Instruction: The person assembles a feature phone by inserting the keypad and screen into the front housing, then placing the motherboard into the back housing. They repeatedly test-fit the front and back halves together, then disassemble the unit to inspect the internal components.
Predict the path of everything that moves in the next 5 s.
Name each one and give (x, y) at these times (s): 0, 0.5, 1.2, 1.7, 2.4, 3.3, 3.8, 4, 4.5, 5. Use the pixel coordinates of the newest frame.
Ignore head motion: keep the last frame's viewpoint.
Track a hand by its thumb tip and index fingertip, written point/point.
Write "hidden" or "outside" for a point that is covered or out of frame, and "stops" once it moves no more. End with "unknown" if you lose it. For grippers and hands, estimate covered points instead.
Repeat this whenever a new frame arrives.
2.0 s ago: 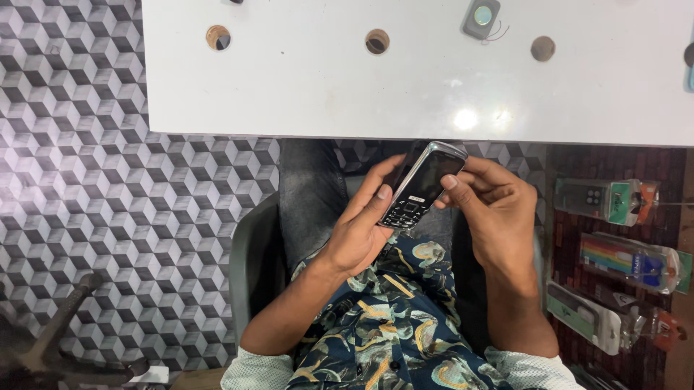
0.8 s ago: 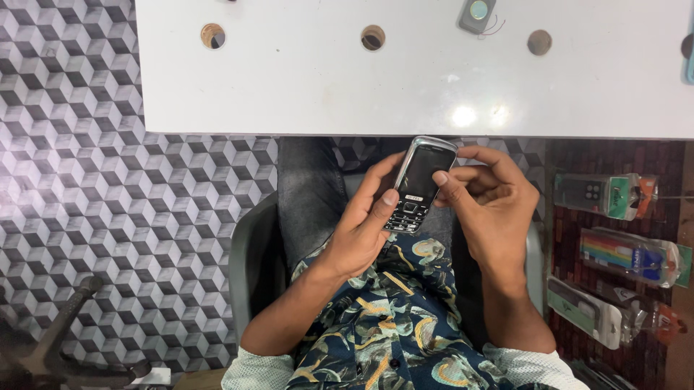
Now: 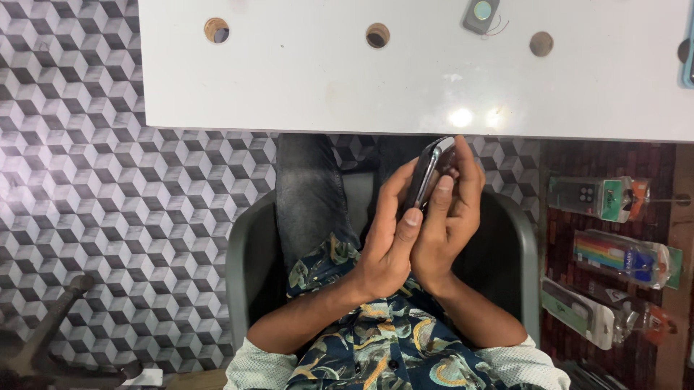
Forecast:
black back housing frame: (422, 179) (431, 179) (443, 196) (447, 200) (427, 209) stops
green motherboard with screen: hidden hidden (436, 200) (438, 211) (426, 213) (423, 215) (423, 209) stops
left hand: (415, 212)/(417, 163) (418, 217)/(421, 163) (438, 230)/(427, 176) (444, 237)/(438, 182) (410, 209)/(407, 173) (396, 238)/(398, 193) (399, 245)/(407, 197) (397, 243)/(409, 202) (403, 249)/(421, 216) (411, 269)/(435, 241)
right hand: (448, 179)/(458, 142) (438, 202)/(459, 144) (462, 215)/(443, 143) (468, 208)/(457, 144) (466, 182)/(423, 149) (458, 192)/(432, 151) (461, 175)/(438, 141) (462, 175)/(435, 144) (463, 169)/(433, 141) (456, 167)/(424, 147)

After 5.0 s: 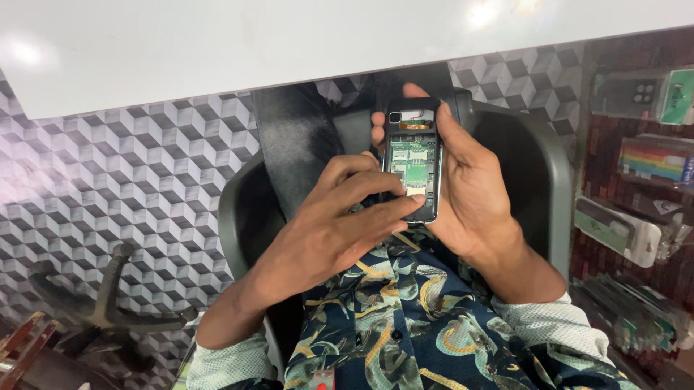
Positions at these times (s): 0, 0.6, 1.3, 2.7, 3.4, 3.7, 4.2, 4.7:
black back housing frame: (412, 159) (413, 161) (416, 159) (435, 155) (402, 146) (393, 147) (385, 147) (369, 145)
green motherboard with screen: (412, 165) (413, 166) (414, 164) (424, 165) (424, 160) stops
left hand: (403, 235)/(424, 202) (391, 232)/(424, 204) (402, 212)/(428, 195) (414, 222)/(404, 199) (351, 205)/(361, 191) (345, 205)/(356, 191) (348, 213)/(351, 196) (317, 217)/(330, 195)
right hand: (449, 106)/(406, 88) (455, 107)/(416, 99) (455, 102)/(429, 91) (513, 135)/(470, 107) (493, 115)/(445, 75) (496, 112)/(444, 84) (497, 110)/(447, 78) (429, 150)/(446, 84)

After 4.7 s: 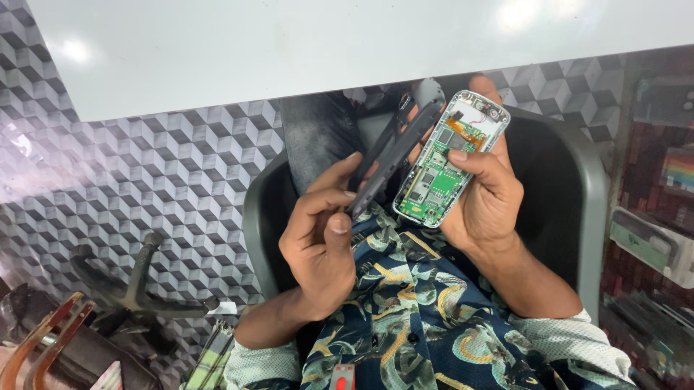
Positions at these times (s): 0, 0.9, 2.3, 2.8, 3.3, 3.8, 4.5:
black back housing frame: (393, 149) (336, 64) (270, 31) stops
silver front housing: (452, 158) (441, 164) (443, 170) (441, 177) (441, 175) (448, 171) (445, 176)
green motherboard with screen: (450, 161) (441, 166) (441, 173) (440, 177) (439, 177) (432, 173) (409, 173)
left hand: (339, 218)/(351, 197) (282, 133)/(323, 122) (270, 125)/(233, 90) (446, 215)/(419, 163) (444, 206)/(419, 158) (419, 195)/(414, 160) (401, 173)/(410, 153)
right hand: (453, 154)/(473, 88) (458, 162)/(459, 90) (472, 162)/(448, 96) (500, 140)/(453, 104) (495, 142)/(454, 103) (475, 145)/(450, 107) (486, 135)/(445, 108)

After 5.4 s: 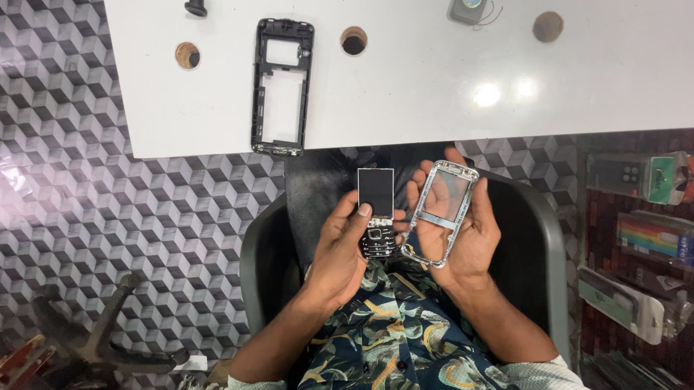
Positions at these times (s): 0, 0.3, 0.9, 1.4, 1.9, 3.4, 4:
silver front housing: (440, 213) (473, 220) outside outside outside stops
green motherboard with screen: (376, 209) (371, 218) (364, 216) (371, 208) (374, 203) stops
black keypad: (377, 242) (370, 251) (363, 252) (367, 246) (376, 239) outside outside
left hand: (366, 204)/(386, 198) (362, 210)/(380, 205) (352, 207)/(373, 199) (358, 200)/(378, 193) (358, 202)/(374, 186) (354, 197)/(375, 189) (360, 199)/(382, 183)
right hand: (488, 181)/(450, 152) (529, 187)/(481, 150) outside outside (408, 207)/(412, 191) outside outside

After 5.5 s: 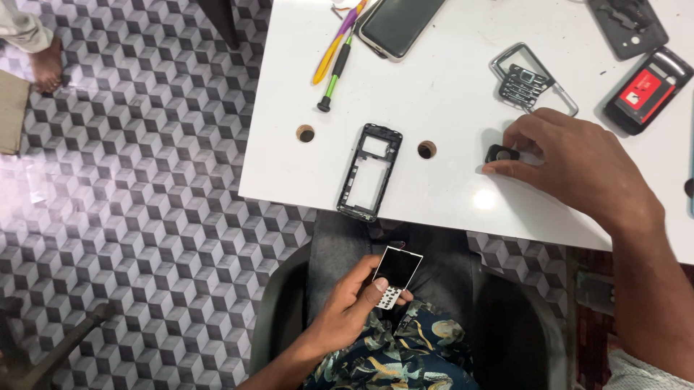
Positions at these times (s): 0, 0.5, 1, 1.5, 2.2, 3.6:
green motherboard with screen: (394, 277) (381, 276) (396, 284) (391, 287) (359, 267) (292, 152)
small black speaker module: (501, 157) (491, 159) (487, 161) (507, 156) (466, 183) (455, 177)
left hand: (384, 280)/(400, 265) (373, 281)/(385, 260) (396, 291)/(406, 279) (400, 300)/(402, 301) (339, 269)/(344, 261) (289, 157)/(274, 133)
right hand: (494, 175)/(518, 146) (496, 176)/(491, 145) (489, 179)/(483, 149) (494, 171)/(497, 147) (458, 206)/(454, 165) (462, 183)/(449, 181)

